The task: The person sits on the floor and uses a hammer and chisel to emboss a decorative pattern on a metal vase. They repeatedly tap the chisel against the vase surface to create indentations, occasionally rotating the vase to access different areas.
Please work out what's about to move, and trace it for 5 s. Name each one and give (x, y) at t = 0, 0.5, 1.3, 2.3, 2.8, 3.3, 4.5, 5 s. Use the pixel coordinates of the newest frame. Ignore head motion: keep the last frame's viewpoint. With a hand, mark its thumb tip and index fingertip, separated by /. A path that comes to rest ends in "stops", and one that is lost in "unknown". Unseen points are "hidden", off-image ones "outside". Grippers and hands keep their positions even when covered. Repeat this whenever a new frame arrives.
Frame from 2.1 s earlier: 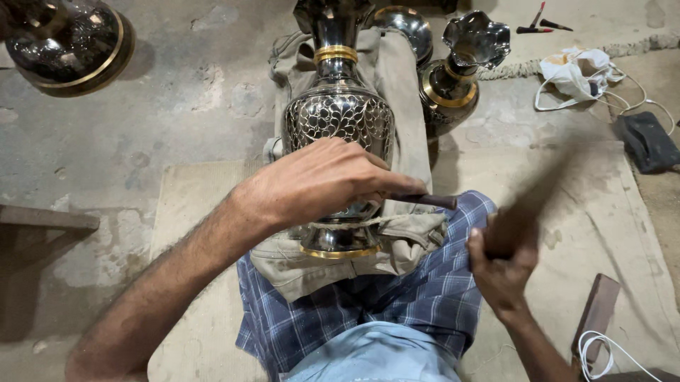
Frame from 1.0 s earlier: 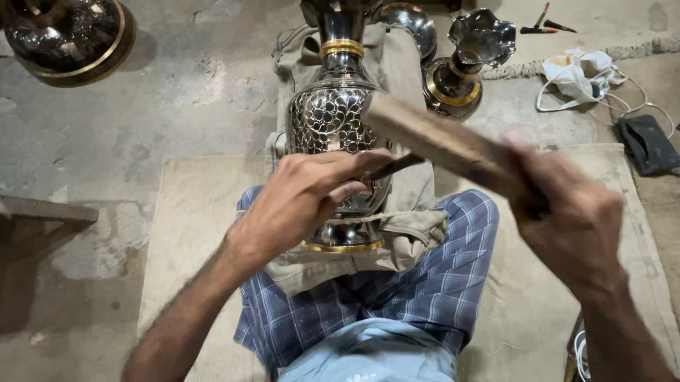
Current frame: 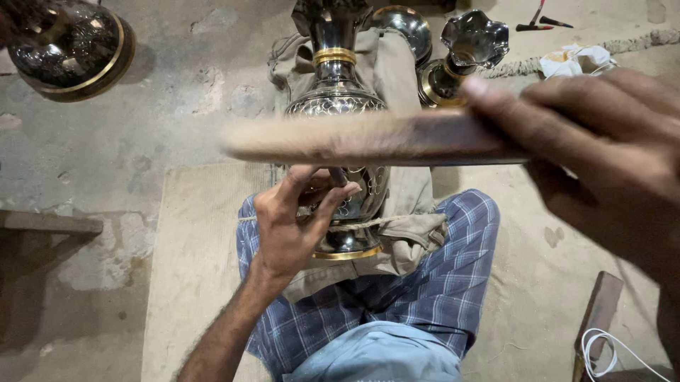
dark metal chisel: (340, 177) (344, 151) (372, 152) (404, 174) (412, 174) (418, 199) (388, 156) (355, 143)
flat wooden mallet stick: (398, 140) (402, 86) (475, 82) (595, 160) (491, 169) (520, 240) (513, 120) (461, 123)
left hand: (348, 190)/(330, 155) (353, 175)/(337, 136) (361, 181)/(369, 137) (358, 175)/(402, 162) (381, 191)/(416, 164) (380, 185)/(424, 184) (367, 181)/(388, 147) (351, 168)/(359, 128)
right hand: (520, 150)/(481, 85) (521, 126)/(495, 48) (519, 147)/(534, 81) (502, 202)/(542, 164) (472, 234)/(502, 187) (463, 244)/(493, 227) (524, 177)/(569, 134) (513, 167)/(516, 112)

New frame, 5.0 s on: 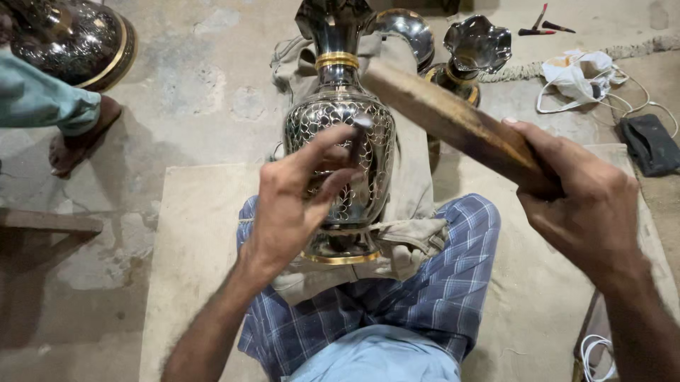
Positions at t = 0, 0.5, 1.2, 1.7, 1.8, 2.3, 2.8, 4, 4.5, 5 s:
dark metal chisel: (356, 146) (342, 144) (362, 143) (399, 154) (404, 163) (417, 175) (421, 200) (384, 149) (373, 144) (350, 136)
flat wooden mallet stick: (462, 127) (428, 56) (407, 86) (513, 125) (526, 148) (504, 148) (573, 226) (584, 75) (556, 67) (451, 117)
left hand: (352, 172)/(360, 132) (354, 173)/(337, 129) (359, 174)/(361, 133) (370, 182)/(396, 147) (367, 182)/(402, 151) (381, 194)/(415, 169) (381, 189)/(424, 186) (362, 175)/(381, 138) (357, 178)/(369, 131) (357, 170)/(344, 120)
right hand: (514, 173)/(518, 118) (522, 125)/(502, 50) (505, 126)/(486, 67) (513, 177)/(538, 128) (499, 191)/(512, 164) (481, 223)/(525, 180) (474, 237)/(504, 222) (537, 164)/(561, 106) (535, 143)/(551, 68) (525, 167)/(494, 107)

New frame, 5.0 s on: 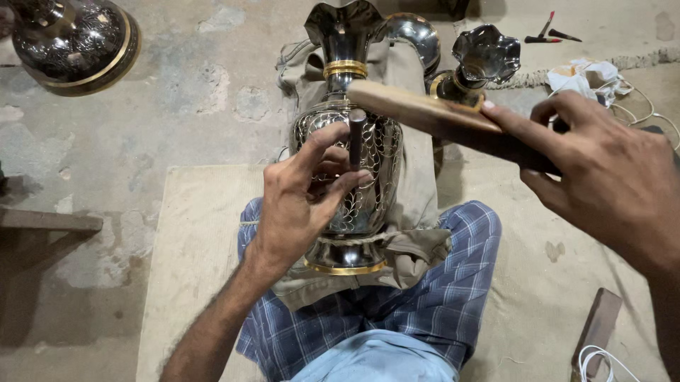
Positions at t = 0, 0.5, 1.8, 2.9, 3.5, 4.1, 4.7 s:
dark metal chisel: (356, 143) (359, 146) (396, 149) (358, 164) (379, 158) (378, 164) (383, 170)
flat wooden mallet stick: (457, 125) (500, 60) (546, 89) (452, 189) (493, 121) (444, 137) (481, 148)
left hand: (362, 177)/(351, 128) (364, 176)/(355, 129) (368, 181)/(392, 142) (356, 194)/(354, 147) (364, 190)/(377, 144) (366, 191)/(375, 149) (367, 197)/(378, 156)
right hand: (530, 178)/(501, 117) (534, 116)/(522, 34) (549, 169)/(559, 115) (482, 239)/(489, 189) (511, 191)/(536, 127) (521, 185)/(516, 131) (514, 205)/(524, 143)

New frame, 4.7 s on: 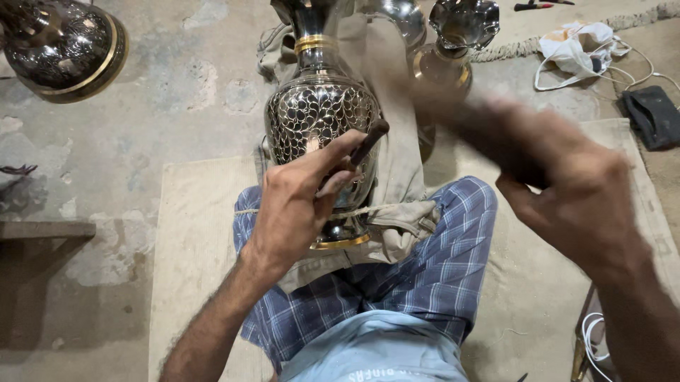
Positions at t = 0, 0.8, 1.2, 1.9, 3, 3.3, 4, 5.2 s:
dark metal chisel: (364, 146) (381, 169) (387, 171) (402, 202) (395, 127) (398, 134) (385, 126) (347, 118)
flat wooden mallet stick: (462, 117) (446, 153) (455, 161) (476, 217) (529, 169) (548, 127) (531, 76) (447, 42)
left hand: (351, 176)/(358, 133) (354, 191)/(377, 160) (355, 191)/(382, 160) (352, 200)/(400, 189) (360, 150)/(392, 114) (365, 158)/(397, 122) (352, 155)/(376, 114) (347, 154)/(346, 110)
right hand: (500, 173)/(502, 106) (502, 191)/(513, 138) (492, 207)/(508, 159) (477, 239)/(507, 218) (475, 227)/(497, 213) (475, 202)/(485, 201) (477, 164)/(497, 140) (511, 95)/(497, 25)

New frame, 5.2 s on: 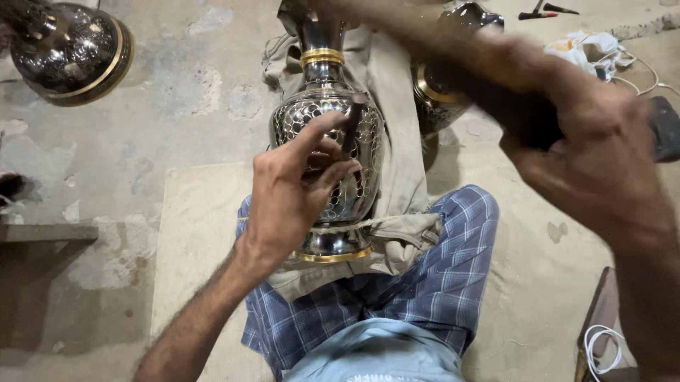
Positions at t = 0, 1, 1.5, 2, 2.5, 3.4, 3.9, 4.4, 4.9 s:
dark metal chisel: (351, 129) (411, 157) (418, 184) (404, 157) (381, 145) (385, 149) (393, 153) (406, 171) (407, 186)
flat wooden mallet stick: (452, 58) (477, 146) (509, 189) (560, 127) (553, 87) (445, 144) (573, 97) (569, 140) (483, 189)
left hand: (350, 165)/(349, 121) (368, 163)/(403, 142) (375, 174)/(419, 165) (366, 161)/(402, 139) (356, 172)/(376, 137) (361, 178)/(377, 143) (367, 184)/(385, 147) (365, 175)/(398, 157) (367, 174)/(407, 169)
right hand: (515, 111)/(503, 43) (487, 202)/(505, 172) (472, 216)/(489, 211) (493, 191)/(528, 155) (516, 150)/(535, 114) (492, 192)/(483, 135) (514, 180)/(543, 123) (488, 203)/(513, 176) (478, 211)/(496, 191)

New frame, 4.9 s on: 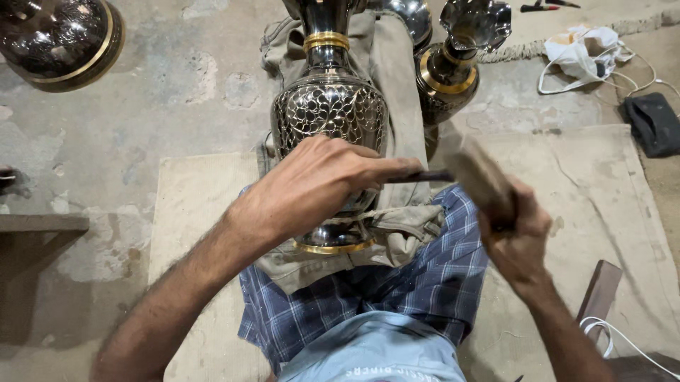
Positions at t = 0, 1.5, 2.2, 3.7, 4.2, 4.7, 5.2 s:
dark metal chisel: (410, 177) (346, 170) (337, 167) (413, 184) (418, 208) (422, 217) (409, 188)
flat wooden mallet stick: (483, 183) (421, 130) (419, 132) (575, 193) (543, 246) (472, 223) (513, 189)
left hand: (369, 164)/(410, 160) (350, 186)/(346, 150) (345, 186)/(331, 149) (370, 179)/(409, 170) (369, 192)/(425, 189) (376, 199)/(425, 197) (368, 196)/(406, 176)
right hand: (478, 204)/(497, 185) (531, 135)/(501, 81) (535, 160)/(492, 100) (484, 211)/(513, 200) (463, 232)/(476, 224) (461, 234)/(476, 228) (486, 209)/(518, 179)

